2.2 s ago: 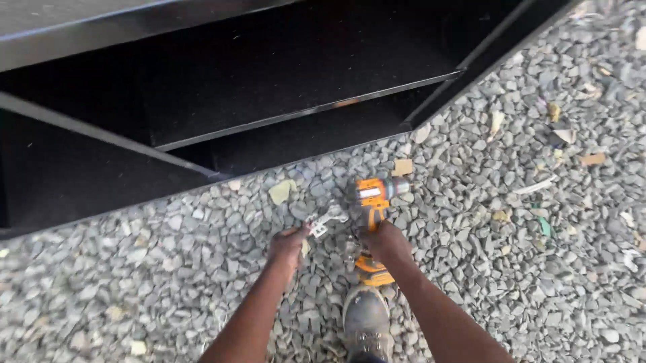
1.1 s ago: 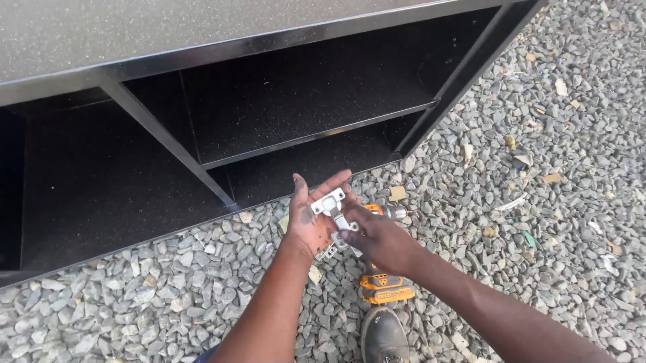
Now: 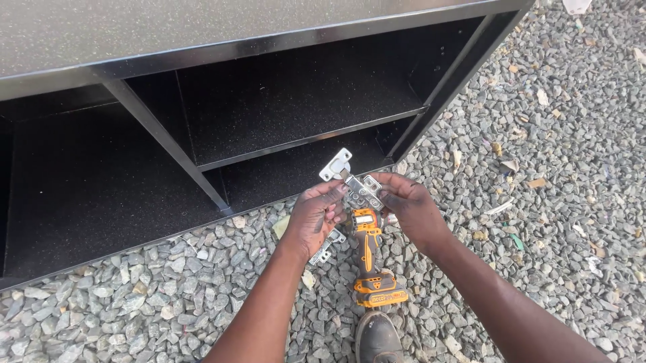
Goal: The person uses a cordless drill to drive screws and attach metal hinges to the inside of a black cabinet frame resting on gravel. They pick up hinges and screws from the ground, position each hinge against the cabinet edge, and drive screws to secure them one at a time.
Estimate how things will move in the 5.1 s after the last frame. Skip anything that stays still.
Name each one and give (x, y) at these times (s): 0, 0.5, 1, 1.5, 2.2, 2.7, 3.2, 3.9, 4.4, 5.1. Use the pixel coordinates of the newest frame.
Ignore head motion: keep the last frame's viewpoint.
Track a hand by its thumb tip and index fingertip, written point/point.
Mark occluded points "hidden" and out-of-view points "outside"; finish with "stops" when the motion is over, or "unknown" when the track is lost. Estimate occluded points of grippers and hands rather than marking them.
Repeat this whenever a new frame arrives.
silver cabinet hinge: (350, 180) (349, 180) (348, 193) (301, 209) (278, 199) (275, 188) (288, 190) (294, 189) (305, 183) (315, 180)
silver cabinet hinge: (327, 246) (327, 246) (327, 246) (326, 240) (312, 211) (321, 201) (332, 193) (345, 188) (359, 179) (374, 173)
left hand: (347, 189)/(349, 181) (345, 192)/(342, 184) (334, 193)/(328, 193) (281, 214)/(278, 217) (264, 205)/(257, 209) (266, 195)/(264, 199) (277, 201)/(278, 204) (280, 197)/(283, 200) (289, 187)/(292, 188) (299, 184)/(302, 184)
right hand: (384, 196)/(372, 178) (366, 201)/(364, 176) (365, 195)/(361, 180) (339, 223)/(332, 215) (320, 227)/(330, 209) (331, 216)/(327, 186) (339, 206)/(334, 178) (366, 165)/(352, 180) (375, 163)/(367, 170) (390, 157)/(387, 170)

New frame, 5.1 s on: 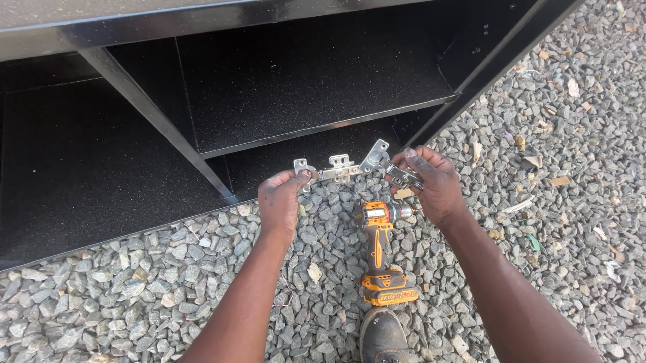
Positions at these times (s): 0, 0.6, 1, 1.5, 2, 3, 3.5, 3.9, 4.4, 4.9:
silver cabinet hinge: (327, 172) (325, 176) (319, 174) (313, 173) (306, 173) (297, 171) (301, 169) (294, 165) (274, 166) (286, 167)
silver cabinet hinge: (391, 167) (383, 176) (371, 175) (365, 176) (355, 176) (341, 183) (341, 184) (315, 185) (287, 194) (301, 190)
left hand: (309, 176)/(312, 176) (309, 178)/(311, 175) (306, 176)/(310, 175) (301, 174)/(302, 173) (293, 176)/(295, 174) (284, 176)/(287, 178) (287, 174)/(293, 180) (284, 168)/(280, 171) (253, 177)/(262, 181) (264, 173)/(271, 178)
right hand: (409, 150)/(405, 164) (402, 149)/(394, 168) (393, 150)/(380, 162) (387, 153)/(374, 161) (378, 151)/(364, 159) (368, 155)/(354, 156) (367, 156)/(353, 156) (345, 161)/(339, 163) (318, 158)/(315, 165) (332, 154)/(324, 157)

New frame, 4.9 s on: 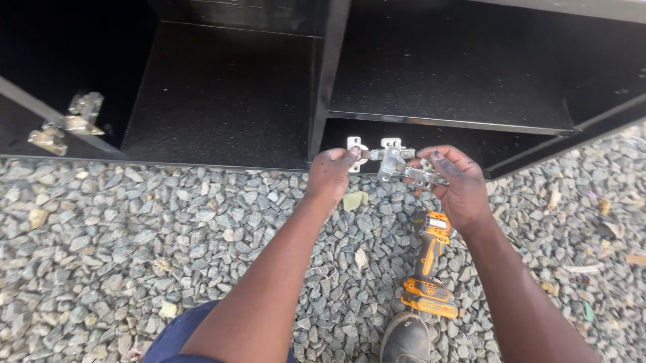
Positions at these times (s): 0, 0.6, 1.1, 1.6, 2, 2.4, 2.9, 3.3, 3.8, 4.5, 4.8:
silver cabinet hinge: (376, 154) (381, 157) (379, 156) (382, 157) (377, 160) (377, 161) (440, 184) (480, 172) (428, 217) (434, 201) (438, 182)
silver cabinet hinge: (411, 171) (437, 166) (438, 171) (442, 177) (436, 179) (390, 212) (395, 203) (400, 196) stops
left hand: (357, 153)/(356, 161) (358, 152)/(358, 158) (356, 152)/(358, 157) (359, 151)/(358, 157) (354, 155)/(353, 161) (354, 155)/(351, 161) (410, 202)/(407, 212) (448, 187)/(454, 194) (383, 225)/(383, 219) (381, 210)/(387, 205) (397, 187)/(395, 192)
right hand: (433, 154)/(422, 155) (465, 154)/(451, 149) (478, 147)/(448, 153) (467, 162)/(451, 160) (452, 174)/(443, 165) (404, 207)/(398, 202) (438, 183)/(442, 181) (474, 189)/(471, 189) (426, 219)/(427, 220) (436, 202)/(433, 194) (432, 193)/(443, 177)

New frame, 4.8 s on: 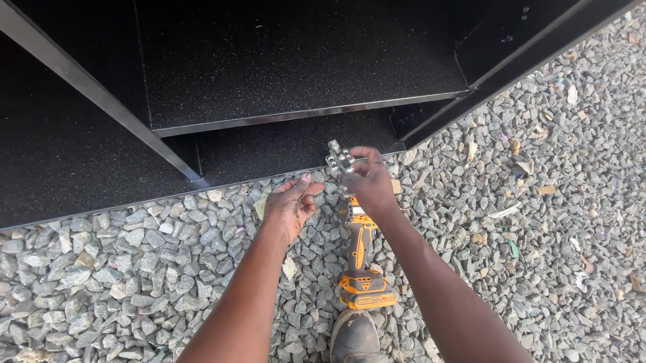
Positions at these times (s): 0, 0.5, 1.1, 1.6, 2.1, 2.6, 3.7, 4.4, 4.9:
orange cordless drill: (360, 251) (360, 251) (397, 262) (409, 273) (415, 278) (416, 276) (349, 237) (305, 236) (344, 175)
silver cabinet hinge: (341, 165) (343, 144) (343, 144) (343, 144) (343, 144) (343, 144) (343, 144) (351, 146) (480, 121)
small screw: hidden hidden hidden (369, 198) (379, 200) (377, 200) hidden (365, 133) (435, 56)
left hand: (305, 177)/(306, 182) (312, 181)/(313, 181) (325, 175)/(330, 183) (366, 188)/(371, 189) (372, 191)/(376, 194) (374, 188)/(375, 197) (362, 204)/(357, 210) (300, 216)/(309, 199) (346, 157)/(344, 129)
right hand: (341, 177)/(350, 155) (357, 167)/(366, 152) (385, 251)/(386, 246) (399, 286)/(399, 268) (404, 289)/(401, 270) (404, 283)/(402, 267) (352, 268)/(367, 203) (360, 162)/(364, 153) (492, 148)/(485, 139)

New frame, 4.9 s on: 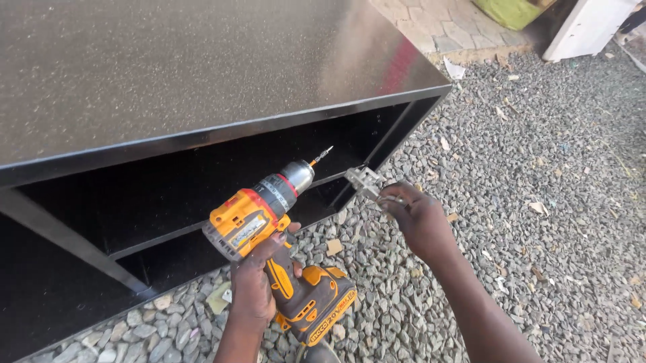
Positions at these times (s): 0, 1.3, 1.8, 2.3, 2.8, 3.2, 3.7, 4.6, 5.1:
orange cordless drill: (278, 257) (326, 206) (328, 208) (328, 206) (329, 207) (328, 207) (327, 206) (327, 208) (320, 209)
silver cabinet hinge: (371, 188) (419, 121) (397, 123) (399, 124) (397, 124) (399, 123) (391, 125) (404, 116) (374, 137)
small screw: (327, 150) (378, 119) (371, 120) (367, 121) (365, 121) (365, 122) (363, 122) (364, 122) (353, 127)
left hand: (277, 239)/(271, 213) (336, 196)/(333, 179) (340, 191)/(338, 181) (339, 195)/(336, 178) (338, 194)/(338, 180) (338, 194)/(337, 180) (341, 192)/(337, 186) (338, 196)/(333, 179) (331, 193)/(331, 187)
right hand: (387, 203)/(382, 197) (430, 129)/(434, 119) (417, 126)/(421, 125) (426, 131)/(429, 121) (423, 132)/(426, 123) (425, 131)/(428, 121) (413, 130)/(417, 127) (430, 119)/(445, 110) (398, 145)/(405, 141)

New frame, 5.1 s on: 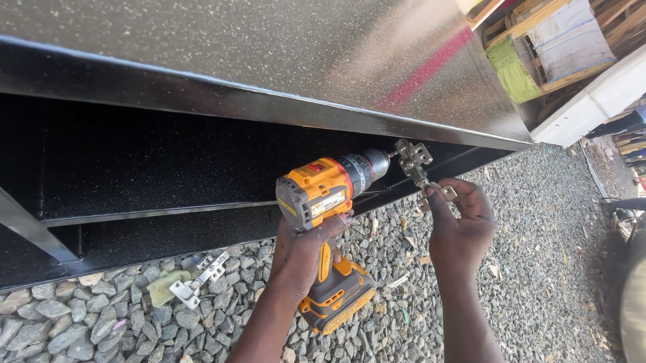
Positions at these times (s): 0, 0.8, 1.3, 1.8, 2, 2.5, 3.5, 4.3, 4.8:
orange cordless drill: (323, 230) (316, 232) (321, 236) (328, 241) (328, 241) (327, 240) (353, 210) (347, 201) (343, 207)
silver cabinet hinge: (423, 175) (407, 180) (411, 178) (447, 163) (447, 162) (447, 159) (442, 162) (441, 159) (436, 161)
left hand: (347, 219)/(342, 207) (332, 221)/(328, 196) (337, 227)/(335, 203) (344, 229)/(339, 205) (345, 229)/(339, 207) (342, 227)/(337, 207) (382, 188)/(363, 181) (375, 181)/(366, 174) (385, 169)/(365, 161)
right hand: (429, 188)/(436, 187) (419, 195)/(428, 192) (420, 195)/(430, 191) (453, 174)/(469, 171) (455, 171)/(468, 168) (457, 170)/(470, 167) (449, 165)/(458, 167) stops

